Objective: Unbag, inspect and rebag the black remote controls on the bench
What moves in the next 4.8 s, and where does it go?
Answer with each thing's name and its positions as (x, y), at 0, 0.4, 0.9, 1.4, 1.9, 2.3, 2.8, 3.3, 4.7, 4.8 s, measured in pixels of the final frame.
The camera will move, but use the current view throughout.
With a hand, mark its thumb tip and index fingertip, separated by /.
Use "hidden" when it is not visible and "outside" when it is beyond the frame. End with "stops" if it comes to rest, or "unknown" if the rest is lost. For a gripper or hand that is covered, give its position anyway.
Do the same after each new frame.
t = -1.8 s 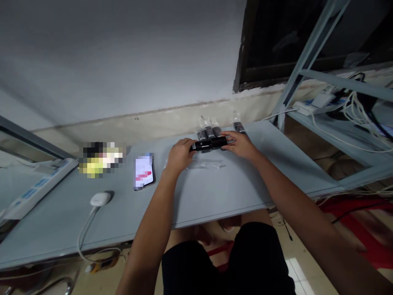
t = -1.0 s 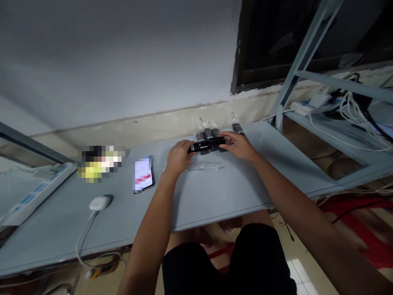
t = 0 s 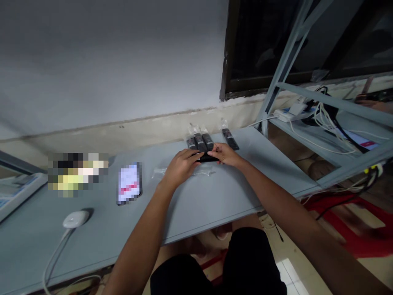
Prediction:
black remote control: (204, 157) (204, 149) (215, 146) (208, 146) (203, 149) (201, 160) (196, 193) (196, 195) (197, 184) (197, 185)
clear plastic sleeve: (192, 174) (192, 174) (193, 166) (191, 166) (179, 192) (189, 195) (195, 190) (195, 191) (196, 180) (196, 181)
left hand: (199, 162)/(204, 154) (201, 160)/(203, 150) (193, 170)/(199, 159) (200, 162)/(197, 155) (202, 159)/(199, 157) (197, 161)/(197, 164) (197, 161)/(198, 162) (199, 157)/(198, 160) stops
right hand: (205, 154)/(214, 153) (208, 153)/(206, 148) (212, 148)/(220, 129) (204, 150)/(223, 128) (200, 155)/(211, 133) (203, 158)/(205, 138) (198, 163)/(202, 168) (198, 164)/(205, 170) (201, 160)/(201, 163) (201, 161)/(200, 160)

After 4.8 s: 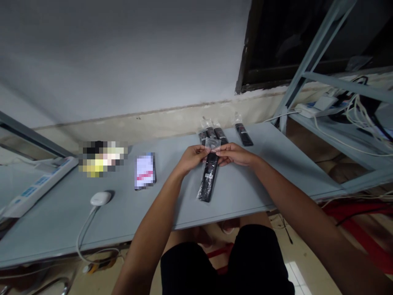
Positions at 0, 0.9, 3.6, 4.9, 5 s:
black remote control: (209, 176) (226, 156) (231, 134) stops
clear plastic sleeve: (209, 172) (226, 155) (232, 131) stops
black remote control: (221, 136) (221, 136) (221, 136) (219, 144) (219, 144)
clear plastic sleeve: (220, 133) (220, 133) (220, 133) (218, 141) (218, 141)
left hand: (213, 151)/(210, 153) (216, 154)/(212, 142) (158, 173)/(152, 162) (184, 150)/(184, 144) (193, 149)/(195, 144)
right hand: (213, 154)/(212, 153) (223, 143)/(226, 138) unknown

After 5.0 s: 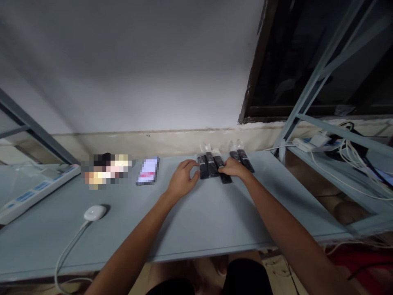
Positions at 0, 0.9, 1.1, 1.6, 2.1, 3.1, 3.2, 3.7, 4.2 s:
black remote control: (222, 169) (215, 159) (202, 157) (205, 166) (208, 172) (210, 174) (211, 174) (213, 182) (229, 165)
clear plastic sleeve: (221, 166) (218, 159) (205, 157) (208, 167) (205, 170) (193, 167) (188, 169) (188, 169) (195, 181)
left hand: (197, 171)/(199, 166) (201, 164)/(198, 159) (186, 155)/(185, 151) (185, 154)/(187, 153) (182, 152)/(182, 153) (172, 153)/(168, 154) (176, 155)/(170, 152) (208, 188)/(217, 175) (199, 182)/(204, 177)
right hand: (218, 171)/(224, 171) (219, 160)/(222, 162) (225, 156)/(225, 158) (222, 167)/(218, 167) (225, 179)/(218, 176) (222, 179)/(214, 170) (222, 179)/(214, 170) (222, 185)/(214, 176) (234, 160)/(236, 159)

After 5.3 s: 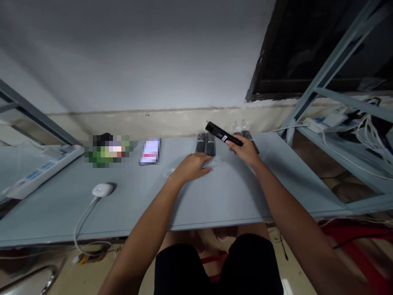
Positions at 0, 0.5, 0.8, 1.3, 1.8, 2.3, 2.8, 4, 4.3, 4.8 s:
black remote control: (224, 135) (219, 141) (213, 149) (210, 155) (199, 149) (207, 151) (208, 150) (208, 149) (207, 149) (209, 155)
clear plastic sleeve: (195, 168) (201, 169) (204, 174) stops
left hand: (210, 169)/(213, 159) (218, 173)/(216, 167) (222, 173)/(222, 161) (209, 159)/(211, 149) (194, 153)/(197, 146) (195, 155)/(199, 148) (195, 155)/(198, 148) (195, 155)/(197, 147) (196, 155)/(199, 147) (207, 160)/(211, 151)
right hand: (226, 141)/(228, 140) (223, 144)/(225, 143) (219, 149)/(219, 148) (216, 155)/(217, 155) (223, 150)/(221, 143) (221, 157)/(220, 147) (221, 156)/(221, 143) (220, 153)/(220, 142) (222, 144)/(220, 144) (215, 151)/(218, 155)

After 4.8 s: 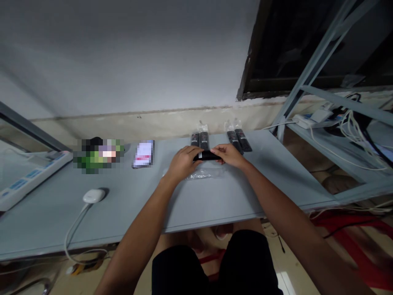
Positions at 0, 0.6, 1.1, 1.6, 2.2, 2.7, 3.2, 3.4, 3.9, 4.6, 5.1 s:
black remote control: (203, 155) (207, 148) (225, 139) (220, 143) (213, 145) (212, 147) (208, 156) (206, 173) (204, 188) stops
clear plastic sleeve: (198, 174) (198, 174) (191, 172) (193, 169) (177, 172) (194, 188) (202, 196) (204, 191) (204, 183) stops
left hand: (201, 161)/(205, 152) (209, 160)/(211, 150) (207, 172)/(209, 157) (203, 166)/(205, 152) (203, 160)/(202, 147) (208, 157)/(207, 150) (204, 157)/(202, 160) (204, 154)/(201, 157) (203, 152)/(201, 154) (206, 153)/(204, 157) (206, 157)/(203, 157)
right hand: (209, 151)/(212, 155) (212, 150)/(210, 148) (222, 142)/(227, 128) (216, 146)/(224, 126) (205, 150)/(225, 132) (208, 149)/(216, 131) (209, 156)/(212, 134) (207, 158)/(207, 151) (206, 160)/(204, 159) (209, 153)/(210, 153) (209, 154)/(209, 149)

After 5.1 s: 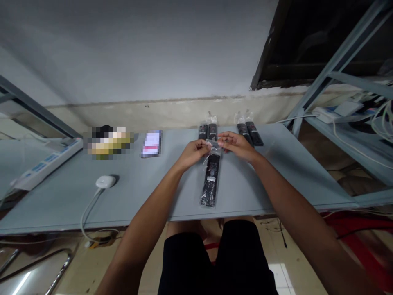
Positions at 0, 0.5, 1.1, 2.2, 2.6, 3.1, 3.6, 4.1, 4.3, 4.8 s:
black remote control: (210, 179) (212, 176) (213, 172) (230, 151) (229, 151) (234, 137) (233, 134) stops
clear plastic sleeve: (211, 175) (212, 171) (213, 168) (231, 149) (229, 149) (234, 134) (233, 130) stops
black remote control: (212, 132) (212, 132) (212, 132) (212, 132) (212, 132) (213, 140) (203, 133) (202, 123) (207, 123) (215, 125)
clear plastic sleeve: (212, 129) (212, 129) (212, 129) (212, 129) (212, 129) (214, 137) (205, 134) (204, 126) (207, 124) (200, 116)
left hand: (214, 148)/(211, 148) (213, 146)/(208, 152) (212, 147)/(209, 145) (210, 150)/(214, 147) (214, 155)/(218, 144) (210, 153)/(206, 145) (199, 137)/(194, 127) (180, 123)/(180, 117) (179, 123)/(183, 120) (169, 119)/(172, 114)
right hand: (218, 145)/(217, 141) (215, 147)/(214, 151) (216, 148)/(211, 144) (229, 140)/(228, 138) (222, 153)/(224, 141) (227, 148)/(228, 134) (231, 128)/(230, 131) (221, 134)/(217, 138) (220, 138)/(216, 140) (223, 143)/(219, 144)

